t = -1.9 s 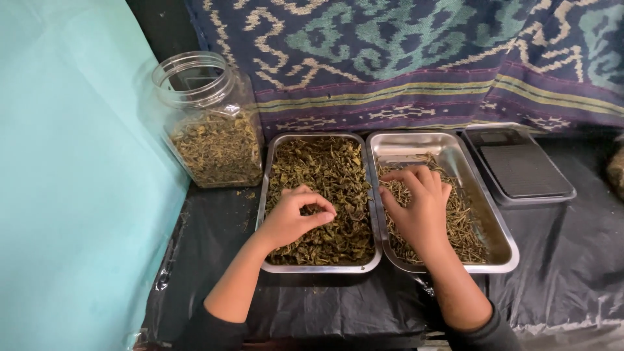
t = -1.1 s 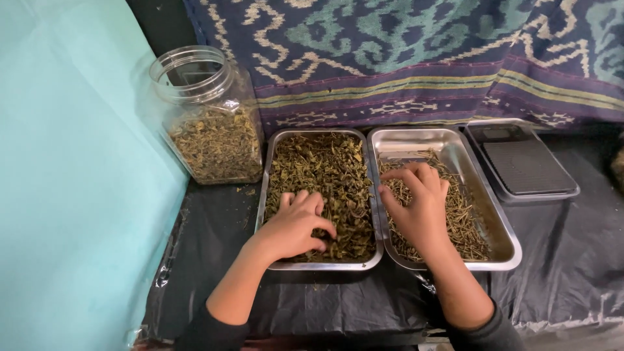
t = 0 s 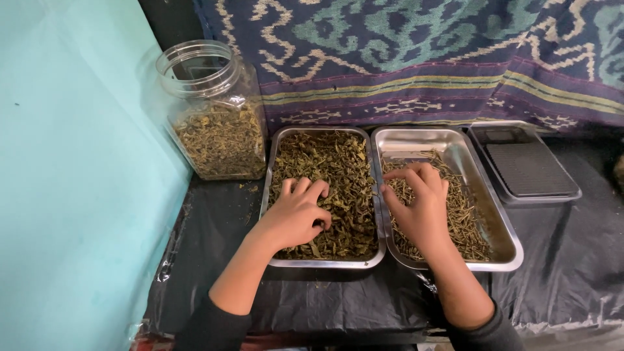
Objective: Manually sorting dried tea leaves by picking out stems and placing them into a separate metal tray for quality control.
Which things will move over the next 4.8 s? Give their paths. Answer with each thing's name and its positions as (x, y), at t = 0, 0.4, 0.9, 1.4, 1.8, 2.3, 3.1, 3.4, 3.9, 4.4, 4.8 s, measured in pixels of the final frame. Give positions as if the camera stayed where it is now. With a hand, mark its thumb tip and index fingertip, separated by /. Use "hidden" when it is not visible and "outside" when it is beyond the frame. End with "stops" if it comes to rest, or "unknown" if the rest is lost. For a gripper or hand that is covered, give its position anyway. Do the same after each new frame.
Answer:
thin dried tea stem: hidden (340, 215) (414, 173) hidden hidden hidden hidden hidden hidden hidden hidden
thin dried tea stem: hidden hidden hidden hidden hidden hidden (341, 222) (371, 198) hidden hidden hidden
left hand: (321, 226)/(320, 230) (336, 215)/(333, 215) (323, 219)/(316, 225) (318, 195)/(324, 197) (314, 197)/(319, 207) (307, 201)/(315, 198) (344, 226)/(333, 220) (339, 218)/(328, 211) (334, 204)/(336, 199) (335, 214)/(331, 214) (341, 205)/(332, 205)
right hand: (384, 186)/(384, 178) (346, 227)/(351, 212) (418, 172)/(427, 176) (406, 174)/(418, 162) (405, 174)/(415, 163) (400, 176)/(411, 165) (344, 226)/(347, 220) (370, 200)/(375, 200) (393, 182)/(408, 169) (391, 182)/(403, 169) (387, 188)/(394, 176)

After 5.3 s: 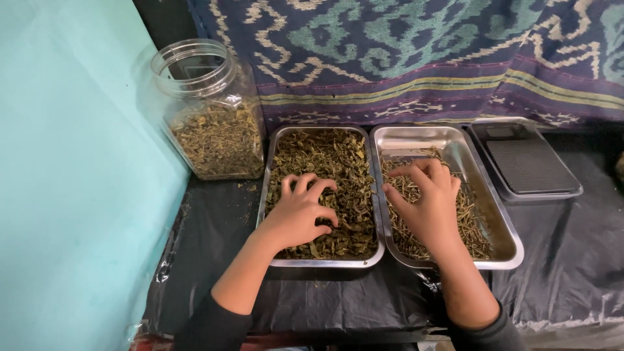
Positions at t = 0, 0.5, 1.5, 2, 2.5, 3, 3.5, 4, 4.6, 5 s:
thin dried tea stem: hidden hidden hidden (343, 220) (349, 208) (350, 208) hidden hidden hidden hidden
left hand: (328, 227)/(330, 228) (330, 228)/(328, 227) (332, 228)/(327, 227) (343, 220)/(336, 219) (341, 203)/(344, 210) (343, 210)/(347, 206) (315, 222)/(320, 218) (322, 213)/(320, 216) (315, 214)/(321, 216) (329, 216)/(327, 215)
right hand: (387, 186)/(392, 176) (386, 187)/(388, 174) (379, 188)/(386, 177) (363, 203)/(370, 191) (387, 187)/(386, 186) (346, 219)/(350, 208) (434, 166)/(428, 154) (417, 169)/(419, 148) (410, 172)/(416, 153) (409, 173)/(413, 154)

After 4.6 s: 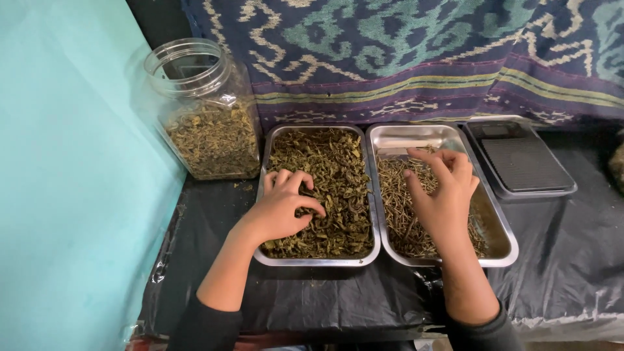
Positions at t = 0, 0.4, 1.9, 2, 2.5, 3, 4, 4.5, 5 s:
left hand: (311, 215)/(317, 216) (325, 216)/(323, 215) (317, 210)/(310, 206) (324, 204)/(318, 201) (305, 232)/(307, 234) (314, 227)/(300, 230) (312, 187)/(311, 199) (277, 204)/(286, 189) (300, 215)/(289, 218)
right hand: (405, 171)/(410, 152) (404, 173)/(408, 153) (363, 200)/(361, 187) (362, 200)/(360, 187) (361, 201)/(360, 189) (362, 200)/(361, 189) (357, 213)/(359, 210) (440, 172)/(438, 153) (431, 173)/(428, 157)

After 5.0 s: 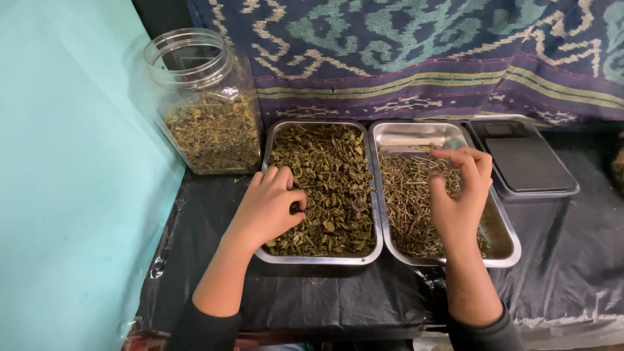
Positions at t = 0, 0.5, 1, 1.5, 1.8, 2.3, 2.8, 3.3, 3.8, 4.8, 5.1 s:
thin dried tea stem: hidden hidden (333, 216) (349, 216) (360, 207) hidden hidden hidden hidden hidden hidden
thin dried tea stem: hidden hidden hidden hidden hidden hidden hidden (326, 221) (376, 192) hidden hidden
left hand: (301, 212)/(290, 215) (307, 211)/(299, 216) (335, 220)/(320, 222) (328, 205)/(316, 220) (315, 191)/(307, 198) (281, 187)/(294, 184) (296, 199)/(290, 197) (331, 220)/(316, 215) (312, 179)/(305, 176) (312, 177)/(318, 172) (297, 175)/(306, 155)
right hand: (436, 172)/(434, 156) (429, 172)/(427, 157) (343, 223)/(340, 212) (353, 214)/(353, 211) (359, 204)/(362, 205) (414, 163)/(433, 169) (412, 166)/(425, 169) (367, 200)/(373, 189) (384, 192)/(392, 191) (421, 168)/(427, 167) (417, 168)/(422, 166)

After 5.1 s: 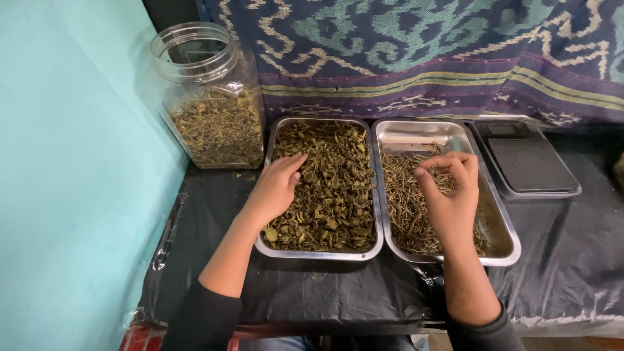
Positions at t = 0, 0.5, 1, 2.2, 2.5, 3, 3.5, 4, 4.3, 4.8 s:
thin dried tea stem: hidden hidden hidden (343, 205) (390, 169) hidden hidden hidden hidden hidden
left hand: (298, 172)/(307, 153) (299, 190)/(310, 186) (308, 209)/(297, 211) (338, 219)/(335, 208) (316, 188)/(314, 178) (259, 196)/(270, 195) (289, 193)/(288, 197) (300, 172)/(306, 161) (279, 171)/(286, 155) (287, 162)/(293, 145)
right hand: (417, 166)/(422, 164) (417, 168)/(422, 164) (415, 169)/(421, 165) (350, 210)/(351, 205) (399, 177)/(400, 175) (419, 163)/(436, 152) (412, 167)/(423, 158) (409, 168)/(418, 159) (406, 171)/(414, 160) (406, 171)/(411, 161)

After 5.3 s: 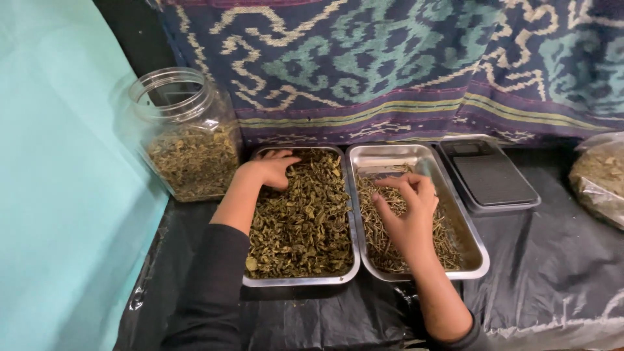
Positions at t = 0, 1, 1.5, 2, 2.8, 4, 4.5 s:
thin dried tea stem: hidden hidden hidden hidden (312, 199) (333, 217) hidden
handful of dried tea leaves: (295, 170) (301, 169) (296, 176) (305, 202) hidden hidden hidden
left hand: (275, 183)/(297, 160) (283, 184)/(298, 158) (286, 190)/(297, 159) (311, 225)/(307, 183) (310, 195)/(301, 195) (330, 216)/(313, 216) (317, 219)/(307, 216)
right hand: (373, 195)/(377, 184) (370, 195)/(374, 184) (369, 197)/(372, 185) (369, 197)/(371, 185) (361, 199)/(362, 189) (336, 215)/(344, 216) (387, 185)/(403, 191)

